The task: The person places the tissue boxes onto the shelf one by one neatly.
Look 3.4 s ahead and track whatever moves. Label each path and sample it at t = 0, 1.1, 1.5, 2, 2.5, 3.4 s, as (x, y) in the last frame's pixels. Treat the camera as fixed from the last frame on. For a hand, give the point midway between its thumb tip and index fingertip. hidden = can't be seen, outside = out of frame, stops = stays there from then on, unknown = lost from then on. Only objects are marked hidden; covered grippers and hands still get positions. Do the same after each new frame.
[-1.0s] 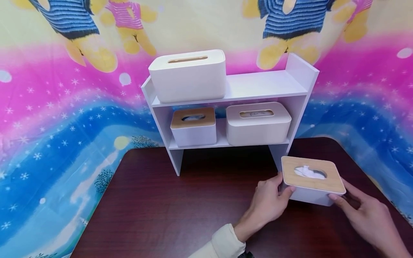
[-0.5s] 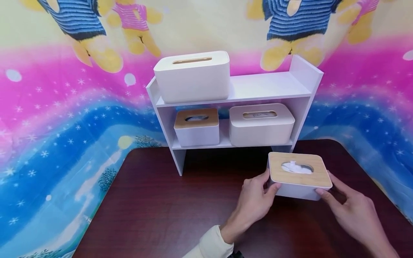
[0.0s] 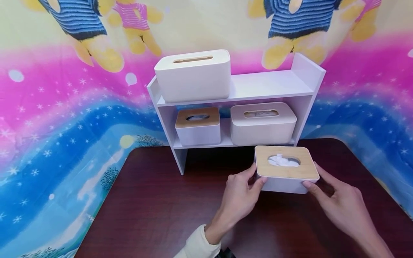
white tissue box with wooden lid: (285, 169) (273, 141) (273, 130) (272, 115) (279, 95) (273, 71)
left hand: (266, 169) (250, 142) (248, 130) (246, 113) (250, 94) (253, 71)
right hand: (312, 171) (303, 141) (303, 128) (304, 110) (313, 87) (303, 57)

